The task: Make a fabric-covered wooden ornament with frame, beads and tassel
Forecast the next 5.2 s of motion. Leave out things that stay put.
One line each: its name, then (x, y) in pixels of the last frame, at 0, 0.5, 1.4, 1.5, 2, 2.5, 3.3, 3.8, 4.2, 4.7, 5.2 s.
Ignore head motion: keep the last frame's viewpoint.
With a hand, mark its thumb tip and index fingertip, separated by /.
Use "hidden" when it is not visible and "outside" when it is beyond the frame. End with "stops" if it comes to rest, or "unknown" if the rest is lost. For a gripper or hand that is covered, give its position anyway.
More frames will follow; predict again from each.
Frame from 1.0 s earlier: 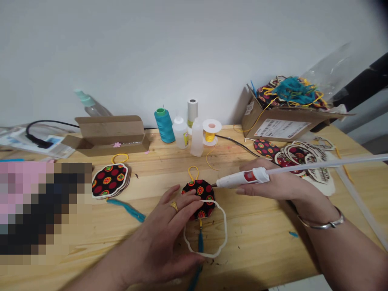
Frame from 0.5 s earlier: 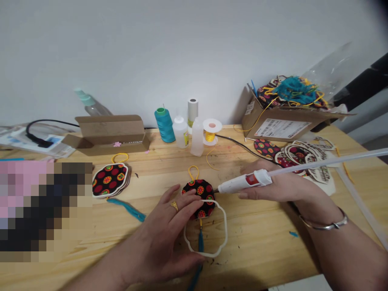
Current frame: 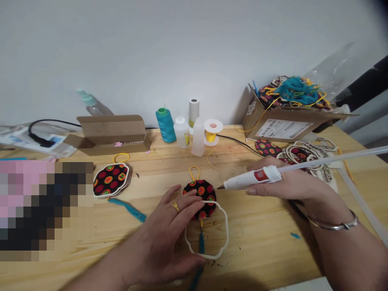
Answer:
white hot glue gun: (253, 178) (232, 179) (216, 191) (216, 189) (216, 192) (219, 187) (220, 185) (221, 196) (218, 198) (218, 201) (218, 203)
thin scalloped wooden frame: (207, 230) (213, 252) (210, 244) (210, 244) (209, 244) (209, 243) (210, 243) (216, 269) (214, 268) (213, 267) (213, 271)
left hand: (200, 257)/(203, 205) (206, 286)/(211, 221) (201, 279)/(205, 218) (202, 279)/(206, 217) (201, 278)/(207, 217) (203, 277)/(206, 217) (205, 279)/(208, 217) (190, 284)/(216, 245) outside/(215, 240) outside/(216, 239) outside/(218, 249)
right hand: (247, 192)/(261, 193) (219, 193)/(237, 192) (203, 203)/(220, 201) (203, 201)/(222, 199) (203, 204)/(220, 202) (206, 197)/(226, 199) (207, 194)/(228, 196) (208, 213)/(226, 206) (206, 215)/(222, 208) (204, 219)/(225, 211) (207, 221)/(226, 213)

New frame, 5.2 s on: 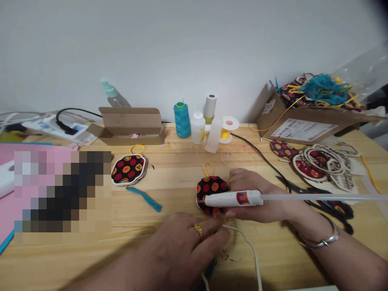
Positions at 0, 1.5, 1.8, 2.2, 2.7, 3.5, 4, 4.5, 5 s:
white hot glue gun: (235, 199) (245, 205) (247, 206) (254, 202) (262, 197) (269, 189) (273, 187) (274, 184) (270, 161)
thin scalloped wooden frame: (230, 264) (195, 185) (196, 185) (196, 185) (197, 186) (209, 195) stops
left hand: outside/(235, 243) (192, 200)/(189, 174) (193, 202)/(189, 174) (193, 202)/(189, 174) (193, 203)/(191, 174) (207, 214)/(203, 178) (208, 212)/(205, 177) stops
right hand: (224, 215)/(242, 209) (235, 224)/(252, 216) (238, 225)/(256, 216) unknown

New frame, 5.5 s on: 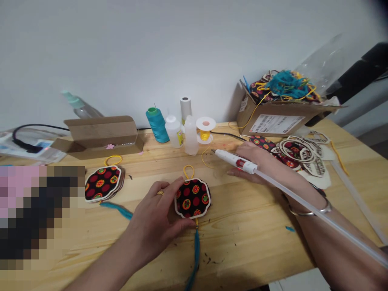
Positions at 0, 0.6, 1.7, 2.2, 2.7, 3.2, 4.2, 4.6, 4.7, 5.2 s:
white hot glue gun: (236, 162) (238, 160) (236, 152) (230, 157) (239, 148) stops
left hand: (189, 215)/(183, 178) (189, 217)/(182, 179) (186, 214)/(182, 179) (181, 213)/(175, 180) (185, 218)/(179, 181) (183, 219)/(177, 181) (185, 214)/(177, 181) stops
right hand: (230, 173)/(238, 167) (230, 171)/(240, 168) (238, 159)/(238, 156) (237, 163)/(233, 158) (256, 148)/(239, 145) (210, 176)/(198, 166) (217, 182)/(207, 174) (216, 180)/(206, 173) (212, 183)/(205, 171) (203, 211)/(191, 182)

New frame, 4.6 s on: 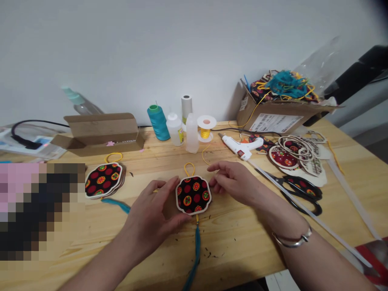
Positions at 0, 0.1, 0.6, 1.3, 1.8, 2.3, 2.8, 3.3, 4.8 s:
right hand: (216, 178)/(206, 171) (212, 181)/(205, 169) (203, 208)/(192, 179) (203, 208)/(192, 181) (205, 206)/(191, 179) (204, 207)/(191, 179) (203, 208)/(190, 174) (204, 200)/(198, 181) (202, 208)/(191, 183)

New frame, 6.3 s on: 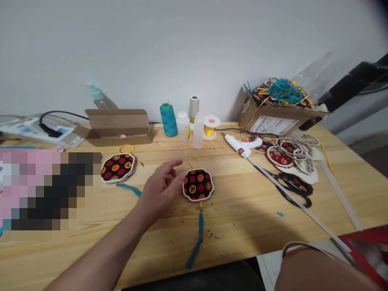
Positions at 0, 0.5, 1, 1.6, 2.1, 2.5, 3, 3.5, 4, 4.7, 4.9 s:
left hand: (186, 172)/(183, 162) (186, 174)/(182, 163) (187, 177)/(179, 161) (193, 202)/(188, 164) (194, 198)/(189, 163) (192, 193)/(189, 164) (192, 193)/(191, 163) (193, 192)/(192, 161) (193, 184)/(189, 153) (198, 207)/(204, 169) (198, 205)/(202, 168)

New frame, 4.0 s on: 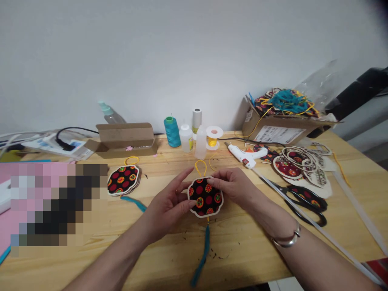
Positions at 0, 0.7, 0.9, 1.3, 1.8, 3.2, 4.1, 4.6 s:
thin scalloped wooden frame: (206, 197) (203, 204) (201, 204) (197, 196) (197, 196) (192, 188) stops
patterned fabric ornament with yellow loop and teal tassel: (206, 197) (203, 204) (201, 204) (197, 196) (197, 196) (192, 188) stops
left hand: (196, 200)/(192, 166) (202, 225)/(207, 184) (201, 222)/(205, 183) (198, 215)/(198, 176) (198, 216)/(199, 177) (195, 204)/(192, 168) (197, 205)/(189, 166) (198, 205)/(191, 169)
right hand: (206, 182)/(207, 184) (204, 188)/(204, 189) (204, 185)/(201, 187) (207, 188)/(210, 193) (208, 187)/(212, 194) (204, 184)/(201, 189) (203, 186)/(202, 193) (204, 186)/(203, 194)

